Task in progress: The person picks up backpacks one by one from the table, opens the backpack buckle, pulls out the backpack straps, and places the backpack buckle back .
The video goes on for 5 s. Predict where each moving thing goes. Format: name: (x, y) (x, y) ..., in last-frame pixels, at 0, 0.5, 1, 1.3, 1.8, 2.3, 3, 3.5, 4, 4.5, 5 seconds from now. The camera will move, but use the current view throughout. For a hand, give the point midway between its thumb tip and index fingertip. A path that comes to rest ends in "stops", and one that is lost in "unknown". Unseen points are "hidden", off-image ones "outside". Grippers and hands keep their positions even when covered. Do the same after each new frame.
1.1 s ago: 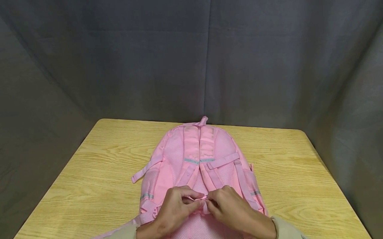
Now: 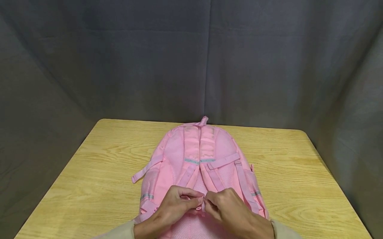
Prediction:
pink plastic pronged buckle: (200, 199) (199, 198) (200, 198) (201, 200) (202, 201) (202, 201) (202, 202) (197, 194) (190, 185) (190, 186) (190, 188)
pink backpack chest strap: (204, 206) (205, 204) (209, 207) (210, 208) (211, 209) (211, 205) (214, 198) (211, 192) (209, 187) (207, 188) (205, 189)
left hand: (204, 194) (204, 192) (203, 193) (204, 194) (204, 195) (203, 195) (203, 195) (199, 188) (193, 181) stops
right hand: (210, 201) (210, 197) (211, 189) (209, 194) (208, 196) (208, 194) (214, 188) stops

